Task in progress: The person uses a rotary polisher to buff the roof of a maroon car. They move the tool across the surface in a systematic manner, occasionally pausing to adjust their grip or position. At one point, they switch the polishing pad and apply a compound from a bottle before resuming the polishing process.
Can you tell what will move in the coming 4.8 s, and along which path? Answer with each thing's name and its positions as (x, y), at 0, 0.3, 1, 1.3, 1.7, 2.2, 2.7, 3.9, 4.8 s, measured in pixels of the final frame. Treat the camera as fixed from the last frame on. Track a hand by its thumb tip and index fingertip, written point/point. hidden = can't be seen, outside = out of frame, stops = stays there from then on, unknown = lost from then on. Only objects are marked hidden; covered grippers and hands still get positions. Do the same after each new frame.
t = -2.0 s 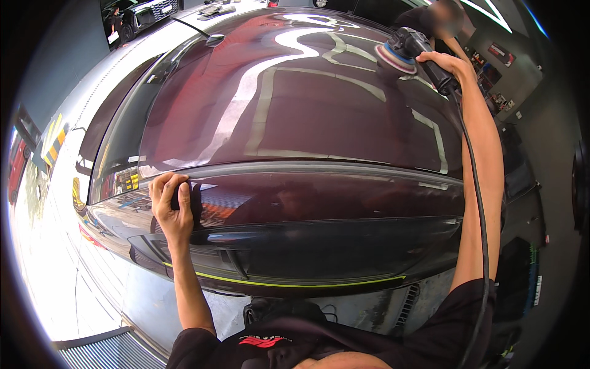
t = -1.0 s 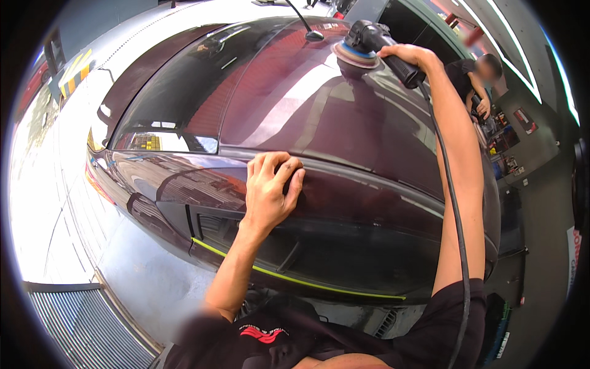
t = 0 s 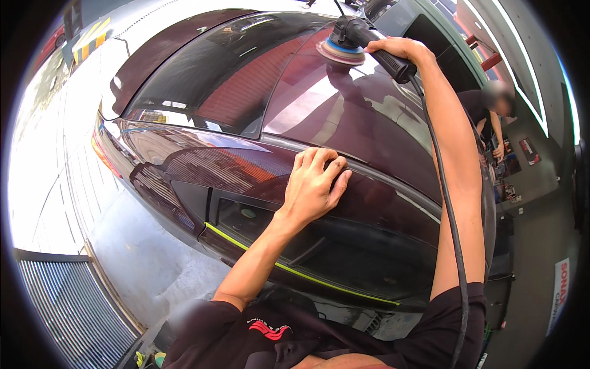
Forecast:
black corded rotary polisher: (360, 39) (338, 34) (336, 23) (336, 22) (341, 24) (355, 34) (381, 43) (405, 52) (448, 102)
left hand: (346, 173)/(345, 163) (347, 178)/(346, 167) (347, 179)/(347, 167) (346, 180)/(346, 167) (341, 175)/(343, 166) (336, 169)/(337, 161) (331, 165)/(334, 159) (324, 162)/(327, 156) (452, 80)/(444, 62)
right hand: (367, 48)/(379, 54) (344, 43)/(359, 47) (341, 28)/(354, 34) (339, 24)/(350, 31) (349, 33)/(361, 38) (367, 45)/(378, 52) (390, 57)/(398, 64) (404, 60)/(411, 65) (444, 105)/(443, 108)

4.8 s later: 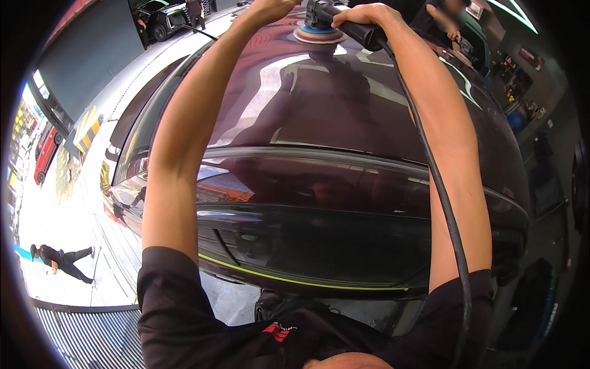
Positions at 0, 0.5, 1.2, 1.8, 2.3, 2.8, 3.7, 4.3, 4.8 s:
black corded rotary polisher: (334, 18) (391, 32) (437, 52) (310, 19) (309, 20) (427, 47) (431, 58) (317, 21) (233, 37)
left hand: outside (385, 3)/(375, 4) (431, 24)/(411, 17) outside/(288, 3) outside/(277, 4) (413, 15)/(396, 13) (422, 25)/(399, 18) outside/(286, 2) (216, 25)/(220, 33)
right hand: (330, 25)/(345, 29) (393, 41)/(395, 38) (430, 49)/(446, 50) (296, 19)/(319, 10) (310, 21)/(314, 25) (446, 58)/(444, 65) (445, 68)/(445, 54) (314, 20)/(333, 20) (216, 42)/(236, 31)

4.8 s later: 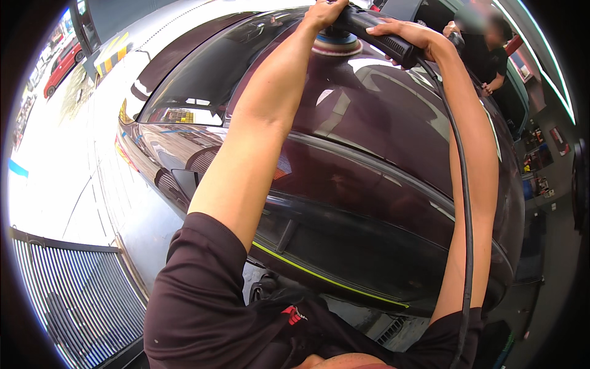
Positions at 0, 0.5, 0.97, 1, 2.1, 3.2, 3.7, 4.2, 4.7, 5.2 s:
black corded rotary polisher: (361, 28) (310, 29) (369, 45) (376, 48) (511, 170) (473, 133) (407, 83) (313, 47) (274, 75) (306, 103)
left hand: (342, 4)/(335, 12) (280, 3)/(278, 5) (345, 7)/(341, 19) (353, 9)/(348, 19) (519, 143)/(502, 113) (476, 86)/(460, 73) (392, 32)/(374, 24) (286, 12)/(284, 18) (241, 35)/(247, 38) (281, 36)/(294, 37)
right hand: (369, 32)/(374, 27) (311, 28)/(316, 32) (391, 53)/(380, 43) (400, 57)/(388, 45) (520, 201)/(515, 187) (488, 165)/(493, 142) (419, 101)/(425, 90) (320, 49)/(328, 61) (280, 87)/(289, 65) (339, 165)/(340, 108)

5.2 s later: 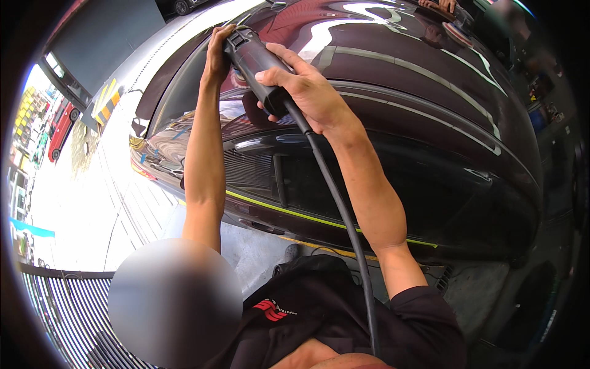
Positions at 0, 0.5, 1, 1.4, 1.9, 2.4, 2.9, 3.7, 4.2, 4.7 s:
black corded rotary polisher: (253, 63) (347, 62) (447, 89) (491, 118) (471, 101) (357, 59) (252, 70) (223, 71) (304, 53) (426, 76)
left hand: (226, 28)/(238, 26) (325, 4)/(333, 7) (430, 28)/(433, 29) (493, 68)/(483, 62) (464, 40)/(457, 37) (334, 3)/outside (231, 27)/(236, 26) (206, 36)/(216, 33) outside/(302, 2) (410, 19)/(417, 17)
right hand: (260, 76)/(269, 52) (377, 99)/(370, 57) (490, 137)/(479, 97) (519, 158)/(512, 124) (502, 150)/(494, 102) (378, 89)/(369, 47) (246, 83)/(246, 53) (209, 82)/(219, 55) (303, 61)/(310, 31) (462, 106)/(455, 70)

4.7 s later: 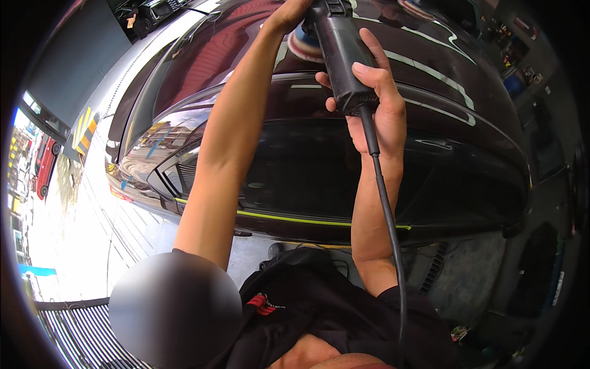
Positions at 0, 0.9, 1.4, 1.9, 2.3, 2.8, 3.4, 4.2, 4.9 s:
black corded rotary polisher: (337, 51) (426, 47) (339, 14) (245, 19) (188, 43) (173, 53) (289, 3) (438, 30) outside
left hand: outside (417, 2)/(409, 3) outside outside (168, 29)/(176, 24) (156, 40)/(167, 34) outside outside outside
right hand: (360, 68)/(358, 33) (462, 70)/(446, 41) (359, 20)/outside (238, 15)/(234, 3) (178, 36)/(175, 30) (161, 49)/(166, 39) outside (473, 46)/(457, 26) outside

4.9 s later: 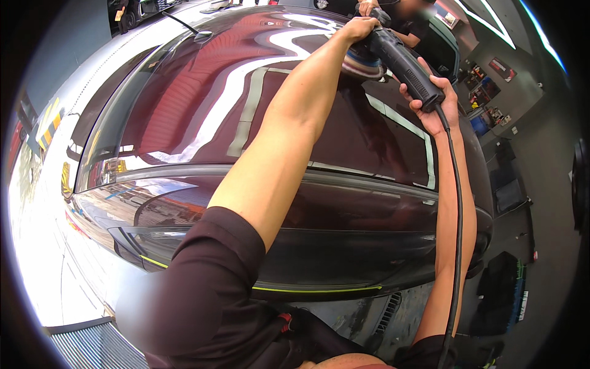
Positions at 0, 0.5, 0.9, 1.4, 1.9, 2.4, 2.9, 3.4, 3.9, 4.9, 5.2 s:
black corded rotary polisher: (396, 63) (332, 31) (273, 19) (212, 26) (172, 44) (231, 22) (316, 23) (388, 48) (435, 79) (310, 16) (268, 14)
left hand: (377, 27)/(382, 26) (309, 5)/(318, 2) outside (189, 9)/(203, 8) (152, 33)/(162, 34) (202, 6)/(211, 11) outside/(290, 1) (365, 14)/(369, 19) (419, 47)/(422, 46) outside outside/(252, 1)
right hand: (434, 78)/(417, 58) (364, 33)/(347, 20) (294, 9)/(281, 4) (220, 8)/(210, 9) (173, 25)/(168, 27) (255, 5)/(242, 4) (356, 25)/(340, 16) (429, 68)/(414, 54) (463, 98)/(452, 83) (339, 11)/(327, 7) (290, 2)/outside

